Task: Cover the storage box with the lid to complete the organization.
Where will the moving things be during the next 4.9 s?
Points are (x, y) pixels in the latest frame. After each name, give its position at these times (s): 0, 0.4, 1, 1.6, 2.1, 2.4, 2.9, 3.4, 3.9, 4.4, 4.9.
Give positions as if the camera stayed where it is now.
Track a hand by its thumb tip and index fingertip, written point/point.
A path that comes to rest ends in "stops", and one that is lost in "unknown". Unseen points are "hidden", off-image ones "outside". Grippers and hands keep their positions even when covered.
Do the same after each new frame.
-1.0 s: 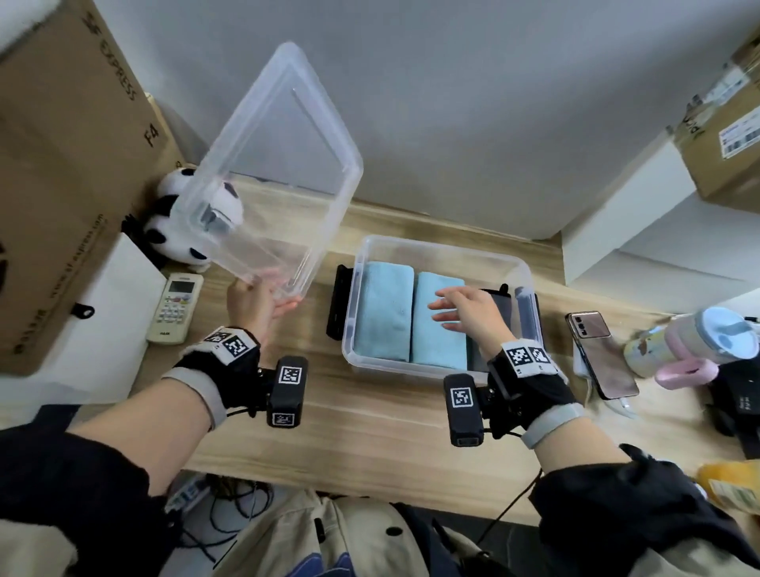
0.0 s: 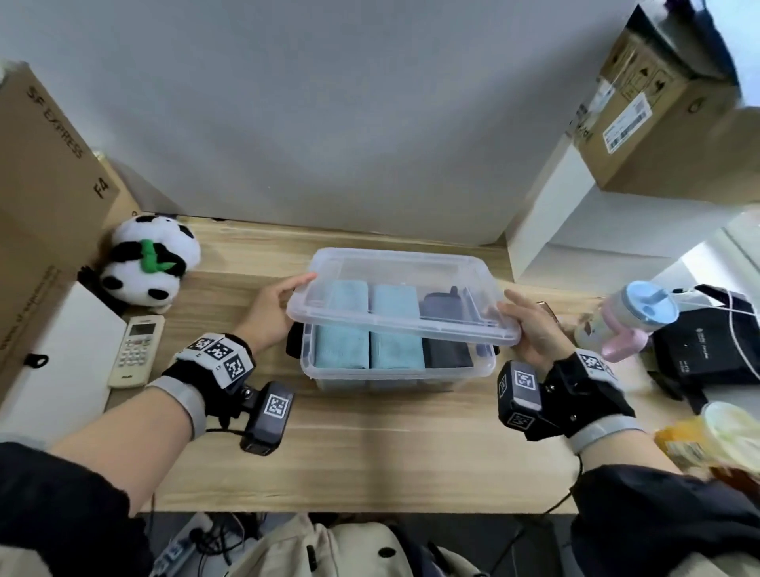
clear plastic lid: (401, 295) (399, 310) (387, 317) (349, 316) (352, 321) (350, 319) stops
left hand: (312, 315)/(316, 275) (294, 326)/(317, 303) (310, 318)/(299, 308) (275, 278)/(267, 284) (280, 258)/(276, 262) (279, 266)/(272, 273) (276, 306)/(249, 315) (273, 330)/(265, 339) (267, 312)/(262, 328) (267, 314)/(257, 321) (276, 313)/(250, 305)
right hand: (498, 306)/(495, 292) (492, 315)/(483, 317) (471, 325)/(473, 317) (433, 276)/(436, 285) (427, 265)/(430, 286) (426, 275)/(435, 289) (423, 311)/(435, 331) (425, 329)/(433, 342) (432, 320)/(445, 324) stops

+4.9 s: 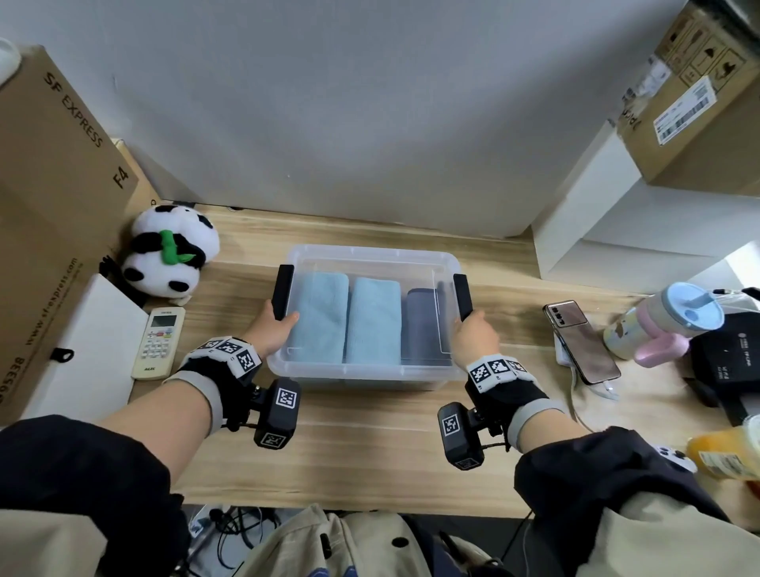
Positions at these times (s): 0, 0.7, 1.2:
clear plastic lid: (370, 312) (376, 299) (378, 286)
clear storage box with black latches: (370, 322) (376, 310) (379, 297)
left hand: (298, 309)/(270, 299) (293, 285)/(283, 282) (296, 273)/(294, 271)
right hand: (463, 324)/(472, 324) (464, 301)/(467, 298) (466, 290)/(469, 283)

